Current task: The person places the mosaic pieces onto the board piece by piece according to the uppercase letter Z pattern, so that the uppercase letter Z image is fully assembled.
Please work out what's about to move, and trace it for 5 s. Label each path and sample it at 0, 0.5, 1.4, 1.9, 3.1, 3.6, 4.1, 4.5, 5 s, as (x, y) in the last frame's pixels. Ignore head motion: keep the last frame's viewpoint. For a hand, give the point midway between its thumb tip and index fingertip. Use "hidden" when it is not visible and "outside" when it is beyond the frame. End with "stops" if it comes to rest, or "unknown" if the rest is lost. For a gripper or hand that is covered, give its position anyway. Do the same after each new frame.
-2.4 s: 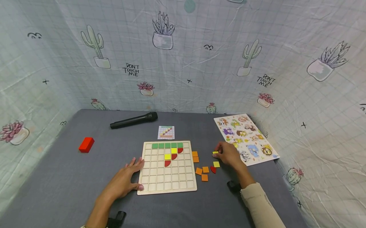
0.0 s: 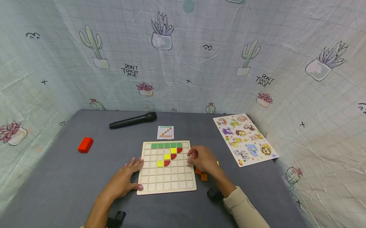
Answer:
red quarter-circle tile: (212, 169) (212, 169) (210, 167) (184, 160) (160, 171) stops
right hand: (187, 160) (209, 168) (207, 168) (180, 164) (157, 171) (157, 172) (171, 166) (198, 161) (214, 165)

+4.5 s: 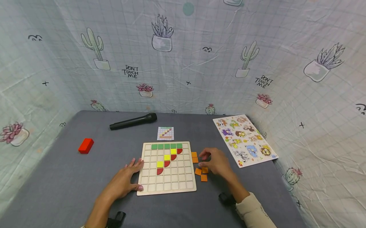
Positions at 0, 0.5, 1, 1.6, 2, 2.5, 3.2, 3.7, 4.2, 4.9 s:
yellow square tile: (215, 164) (215, 164) (199, 163) (165, 166) (155, 171) stops
orange square tile: (194, 155) (194, 155) (194, 155) (194, 155) (194, 155) (194, 155) (194, 155) (194, 154) (194, 155) (177, 161)
right hand: (198, 162) (214, 165) (198, 163) (164, 167) (154, 171) (152, 172) (167, 163) (191, 153) (193, 154) (175, 161)

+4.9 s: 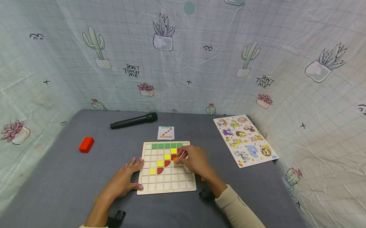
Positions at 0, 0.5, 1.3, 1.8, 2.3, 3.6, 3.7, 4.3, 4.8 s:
orange square tile: (177, 160) (155, 175) (152, 179) stops
orange square tile: (195, 160) (195, 160) (195, 160) (196, 161) (196, 162) (164, 175) (162, 176) (159, 178) (160, 178)
right hand: (175, 161) (154, 176) (152, 179) (172, 169) (193, 162) (164, 175) (162, 176) (158, 178) (176, 173)

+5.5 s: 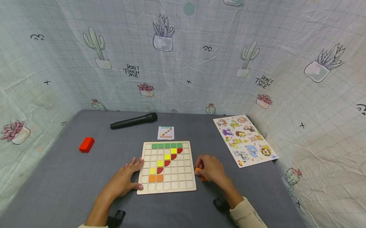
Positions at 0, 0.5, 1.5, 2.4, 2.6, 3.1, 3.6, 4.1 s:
orange square tile: (198, 170) (185, 174) (166, 178) stops
orange square tile: (205, 170) (205, 170) (205, 170) (205, 169) (204, 170) (193, 168) (177, 176) (174, 178)
right hand: (195, 171) (182, 171) (167, 178) (205, 170) (204, 169) (191, 166) (177, 175) (174, 177)

